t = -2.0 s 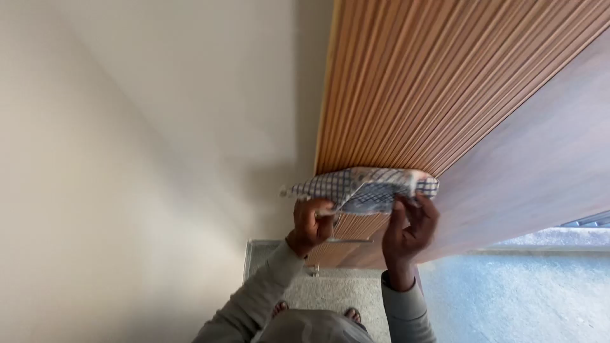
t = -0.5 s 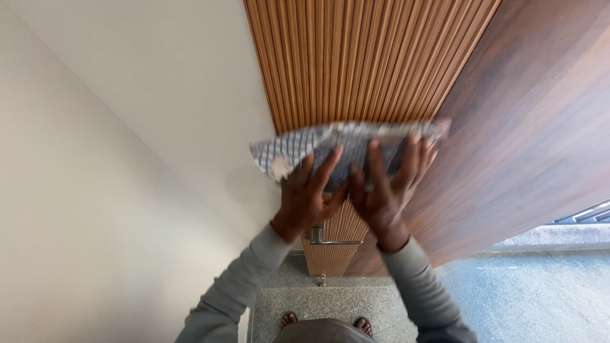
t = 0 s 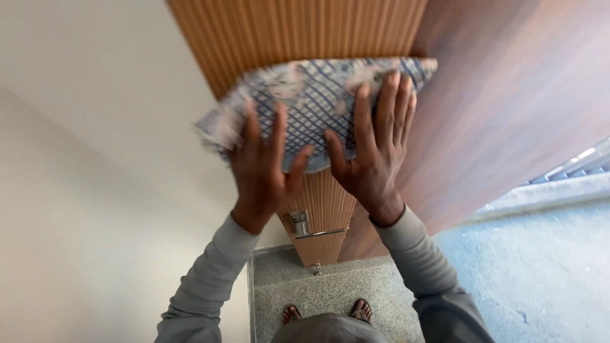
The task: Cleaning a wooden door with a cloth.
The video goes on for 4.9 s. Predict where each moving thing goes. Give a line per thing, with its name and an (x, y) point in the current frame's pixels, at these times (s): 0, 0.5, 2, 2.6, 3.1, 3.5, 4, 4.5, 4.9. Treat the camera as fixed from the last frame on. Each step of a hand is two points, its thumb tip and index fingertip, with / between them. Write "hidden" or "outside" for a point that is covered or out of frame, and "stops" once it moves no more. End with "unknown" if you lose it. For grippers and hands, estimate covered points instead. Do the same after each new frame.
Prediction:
blue checked patterned cloth: (315, 107) (309, 110) (321, 150) (319, 111) (318, 129) (325, 121) (322, 132) (330, 139) (331, 140)
left hand: (315, 152)/(290, 111) (304, 147)/(275, 110) (313, 165)/(303, 135) (311, 150)/(296, 112) (303, 159)/(301, 129) (298, 154)/(290, 117) (311, 164)/(305, 132) (295, 158)/(287, 126) (313, 163)/(301, 126)
right hand: (329, 128)/(363, 87) (337, 124)/(372, 88) (328, 161)/(341, 130) (336, 120)/(356, 81) (343, 133)/(352, 104) (371, 117)/(381, 89) (323, 155)/(337, 121) (370, 127)/(379, 102) (331, 141)/(360, 111)

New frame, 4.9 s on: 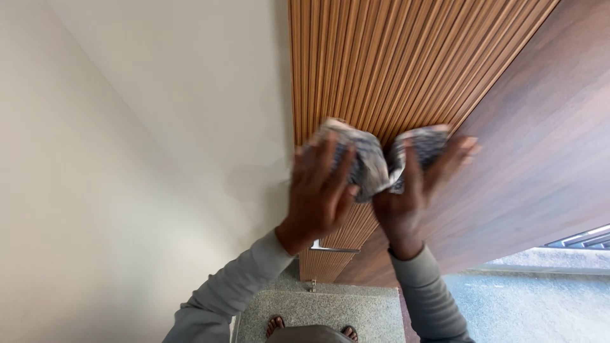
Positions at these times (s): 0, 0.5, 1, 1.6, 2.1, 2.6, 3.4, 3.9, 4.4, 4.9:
blue checked patterned cloth: (376, 165) (378, 158) (379, 143) (383, 120) (378, 130) (377, 131) (372, 160) (372, 144) (342, 201) (370, 161)
left hand: (353, 183)/(349, 146) (321, 153)/(319, 133) (359, 168)/(347, 130) (359, 145)/(340, 108) (357, 156)/(340, 122) (352, 156)/(337, 126) (350, 182)/(337, 148) (345, 158)/(333, 123) (343, 223)/(347, 202) (341, 181)/(327, 148)
right hand: (374, 166)/(411, 144) (434, 154)/(445, 135) (387, 158)/(422, 126) (393, 138)/(442, 106) (389, 152)/(437, 124) (384, 154)/(432, 126) (384, 165)/(422, 142) (397, 152)/(434, 129) (349, 215)/(351, 194) (391, 169)/(427, 147)

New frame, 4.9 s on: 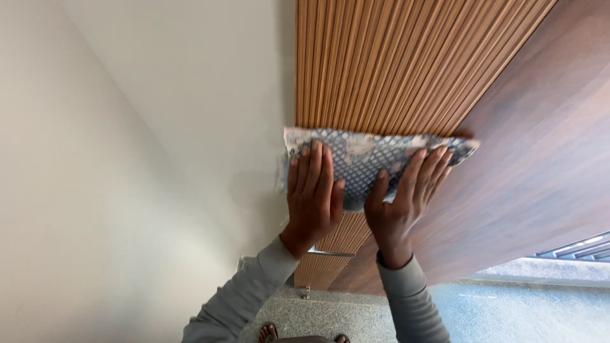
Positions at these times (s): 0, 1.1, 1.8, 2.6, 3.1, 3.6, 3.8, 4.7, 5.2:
blue checked patterned cloth: (367, 164) (363, 171) (364, 162) (360, 166) (359, 158) (372, 138) (377, 162) (470, 170) (435, 180)
left hand: (338, 182)/(325, 150) (343, 186)/(327, 154) (350, 177)/(339, 138) (351, 202)/(351, 163) (353, 185)/(325, 134) (351, 166)/(320, 125) (372, 192)/(363, 157) (472, 212)/(449, 160) (468, 229)/(432, 179)
right hand: (387, 172)/(422, 151) (372, 175)/(416, 156) (379, 166)/(407, 138) (365, 184)/(373, 160) (370, 162)/(406, 131) (399, 151)/(438, 125) (381, 169)/(413, 143) (466, 180)/(527, 163) (430, 203)/(454, 184)

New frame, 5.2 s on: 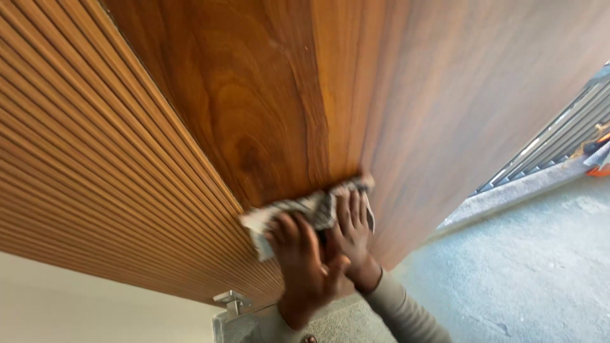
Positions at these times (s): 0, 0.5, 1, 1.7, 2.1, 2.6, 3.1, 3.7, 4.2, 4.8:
blue checked patterned cloth: (310, 210) (352, 211) (400, 197) (477, 137) (482, 133) (477, 149) (477, 154) (319, 174) (177, 234) (176, 249)
left hand: (343, 259)/(299, 215) (400, 251)/(350, 217) (455, 232)/(397, 199) (510, 193)/(453, 146) (550, 198)/(491, 140) (513, 210)/(459, 162) (503, 202)/(454, 154) (331, 216)/(280, 168) (181, 263)/(149, 234) (193, 312)/(160, 265)
right hand: (324, 225)/(334, 202) (360, 221)/(368, 192) (400, 215)/(396, 188) (491, 138)/(543, 97) (486, 144)/(481, 128) (499, 150)/(513, 132) (483, 160)/(516, 133) (312, 197)/(337, 160) (196, 261)/(189, 221) (194, 282)/(178, 245)

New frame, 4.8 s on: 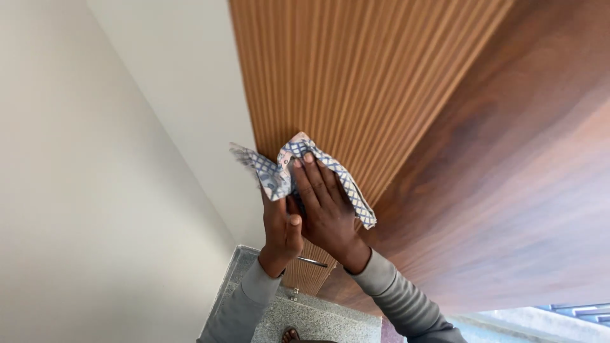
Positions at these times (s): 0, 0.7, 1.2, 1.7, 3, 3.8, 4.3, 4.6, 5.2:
blue checked patterned cloth: (297, 167) outside outside (364, 156) outside (399, 170) (313, 174) (356, 196) (466, 217)
left hand: (291, 217)/(280, 171) outside outside/(604, 178) (377, 184)/(342, 124) outside (399, 179)/(362, 129) (307, 183)/(277, 154) (348, 208)/(333, 176) (430, 238)/(446, 211)
right hand: (290, 199)/(299, 165) outside (587, 212)/outside (372, 180)/(400, 149) outside (394, 197)/(439, 169) (323, 204)/(333, 178) (360, 210)/(387, 189) (452, 235)/(483, 222)

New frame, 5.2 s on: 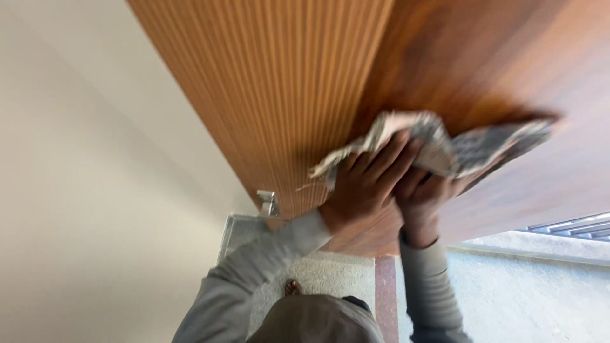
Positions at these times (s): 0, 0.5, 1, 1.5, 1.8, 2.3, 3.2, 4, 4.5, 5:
blue checked patterned cloth: (434, 148) (497, 130) (592, 138) outside (583, 163) (525, 168) (313, 144) (274, 112) (328, 145) (475, 144)
left hand: (399, 174)/(412, 145) (461, 157)/(469, 122) (560, 166)/(581, 125) outside (547, 194)/(571, 174) (492, 189)/(517, 167) (304, 157)/(299, 128) (267, 145)/(257, 109) (317, 176)/(313, 142) (433, 175)/(464, 141)
right hand: (422, 168)/(451, 152) (502, 152)/(557, 120) (577, 162)/outside outside (585, 181)/outside (493, 184)/(529, 163) (307, 163)/(334, 140) (273, 138)/(283, 102) (320, 164)/(341, 131) (449, 159)/(481, 128)

